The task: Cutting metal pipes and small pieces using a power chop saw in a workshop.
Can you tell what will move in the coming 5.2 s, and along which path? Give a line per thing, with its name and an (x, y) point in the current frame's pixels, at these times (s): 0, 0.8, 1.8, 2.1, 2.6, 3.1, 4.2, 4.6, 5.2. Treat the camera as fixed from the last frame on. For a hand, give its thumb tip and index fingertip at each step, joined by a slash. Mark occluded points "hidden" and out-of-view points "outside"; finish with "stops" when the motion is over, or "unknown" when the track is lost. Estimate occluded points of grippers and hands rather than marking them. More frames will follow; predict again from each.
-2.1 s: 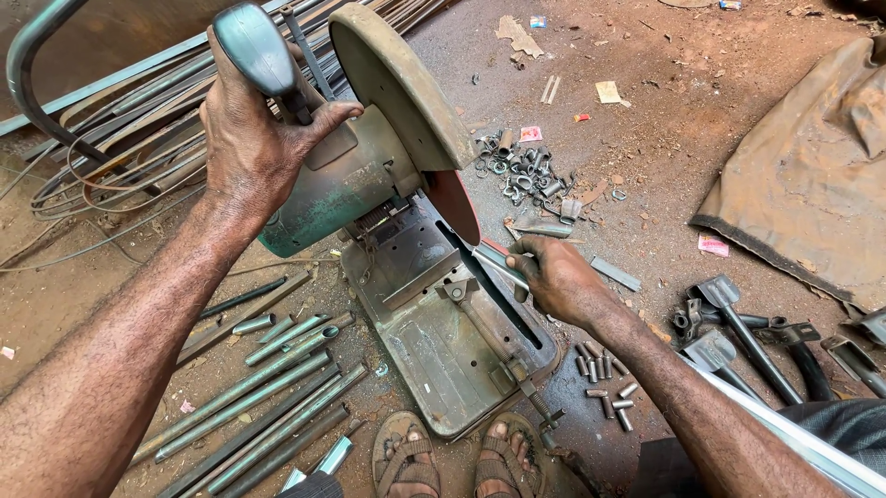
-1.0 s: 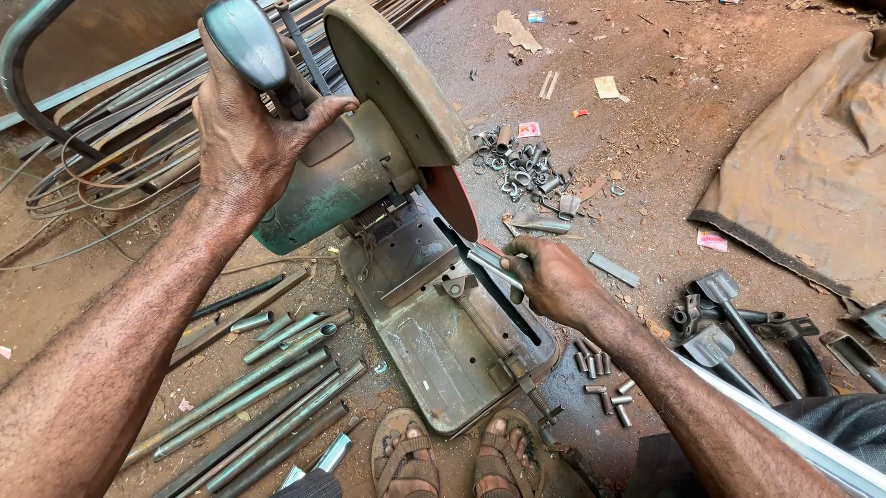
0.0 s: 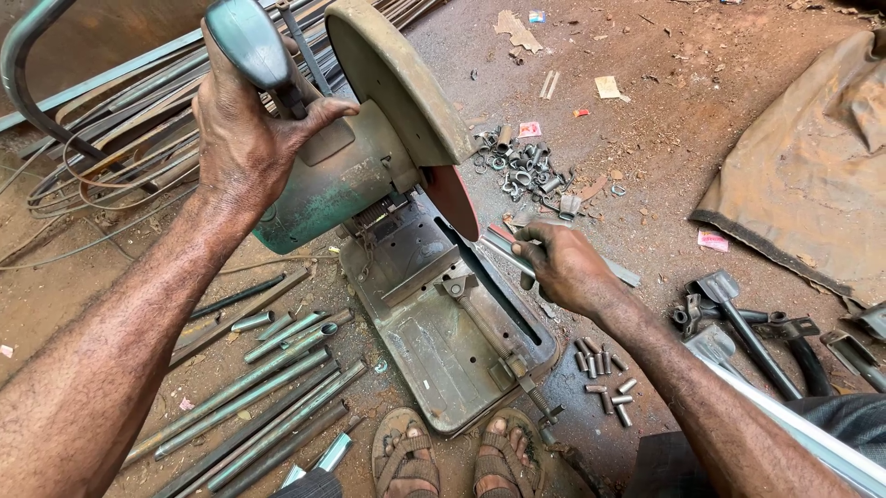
long silver metal bar: (768, 407) (765, 406) (761, 403) (762, 404) (759, 398) (710, 371) (703, 377) stops
left hand: (341, 114)/(260, 31) (340, 115)/(245, 27) (341, 114)/(248, 21) (343, 114)/(247, 23) (346, 114)/(242, 23) (349, 113)/(229, 11) (344, 110)/(215, 8) stops
right hand: (515, 246)/(516, 251) (512, 249)/(514, 251) (513, 251)/(514, 254) (511, 251)/(512, 254) (515, 248)/(514, 255) (503, 293)/(498, 270) (496, 290)/(498, 261) (496, 295)/(498, 266) (503, 281)/(505, 250)

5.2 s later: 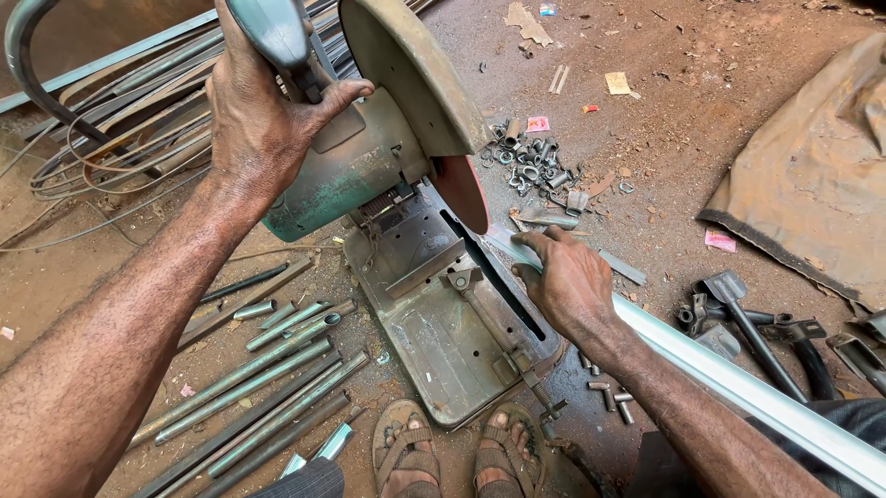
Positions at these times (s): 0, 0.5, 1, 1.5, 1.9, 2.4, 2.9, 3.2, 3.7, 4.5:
long silver metal bar: (720, 376) (762, 414) (764, 410) (759, 415) (760, 409) (758, 414) (760, 408) (759, 406) (757, 396) (761, 403)
left hand: (361, 96)/outside (361, 103)/outside (355, 105)/outside (356, 99)/outside (364, 95)/outside (363, 101)/outside (359, 101)/outside (357, 103)/(263, 6) (365, 102)/(277, 15) (359, 101)/(278, 15)
right hand: (515, 274)/(519, 243) (527, 257)/(529, 256) (524, 250)/(523, 260) (518, 261)/(517, 265) (524, 249)/(523, 258) (519, 262)/(518, 267) (524, 252)/(524, 259) stops

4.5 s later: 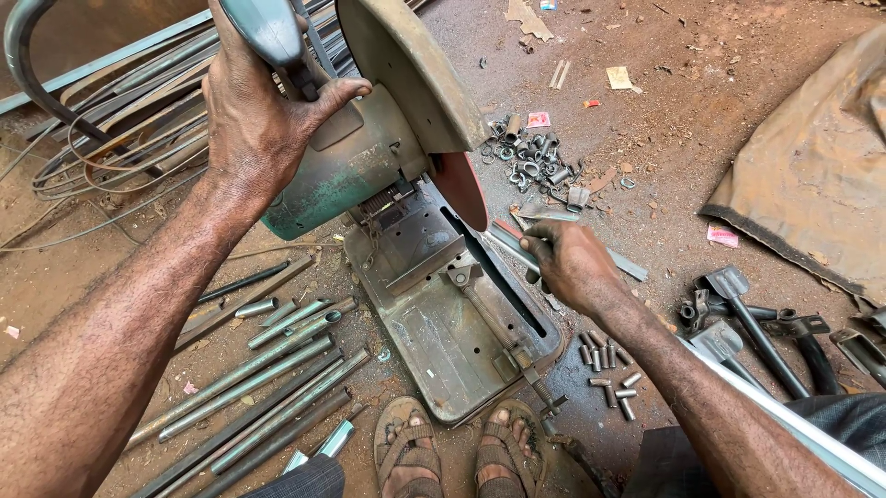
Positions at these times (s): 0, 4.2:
long silver metal bar: (759, 398) (642, 338)
right hand: (524, 244)/(524, 252) (505, 273)/(511, 248)

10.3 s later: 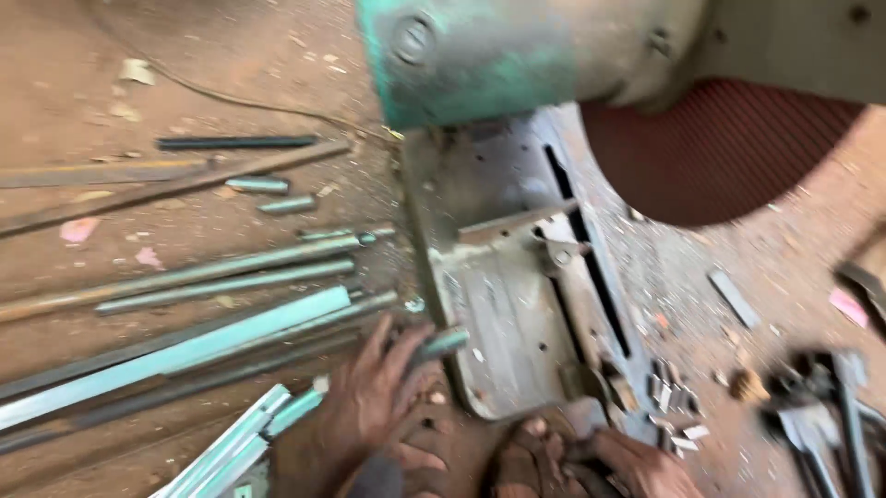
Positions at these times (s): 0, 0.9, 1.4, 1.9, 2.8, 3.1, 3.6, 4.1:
chop saw with green motor: (595, 76) (595, 76) (577, 46) (619, 68) (549, 188) stops
short steel pipe with angled end: (415, 354) (799, 423) outside (848, 313) (557, 402) (454, 349) (453, 342) (450, 357)
left hand: (430, 387)/(428, 340) (761, 268)/(655, 214) outside unknown

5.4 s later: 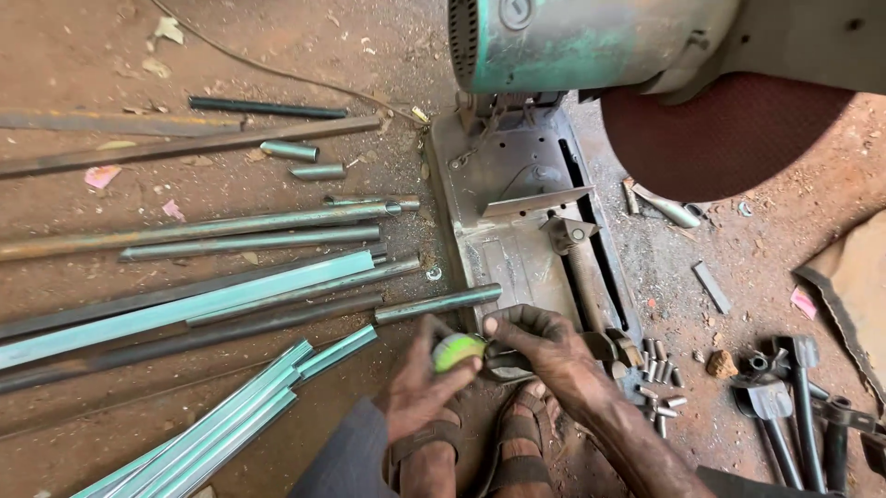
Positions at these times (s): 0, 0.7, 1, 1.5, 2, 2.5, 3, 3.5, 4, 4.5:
short steel pipe with angled end: (438, 304) (438, 304) (456, 286) (454, 284) (453, 285) (446, 286) (448, 284) stops
green and grey tape measure: (455, 353) (409, 278) (408, 293) (411, 291) (410, 293) (409, 294) (415, 294) stops
left hand: (475, 364)/(455, 341) (434, 282)/(427, 270) (432, 294)/(425, 280) (427, 287)/(423, 280) stops
right hand: (499, 330)/(493, 330) (517, 256)/(523, 260) (509, 271)/(512, 271) (502, 267)/(502, 262) (504, 268)/(503, 268) (502, 270)/(504, 264) (460, 343)/(458, 339) (446, 312)/(448, 309) (444, 298)/(446, 290) (444, 299)/(446, 291)

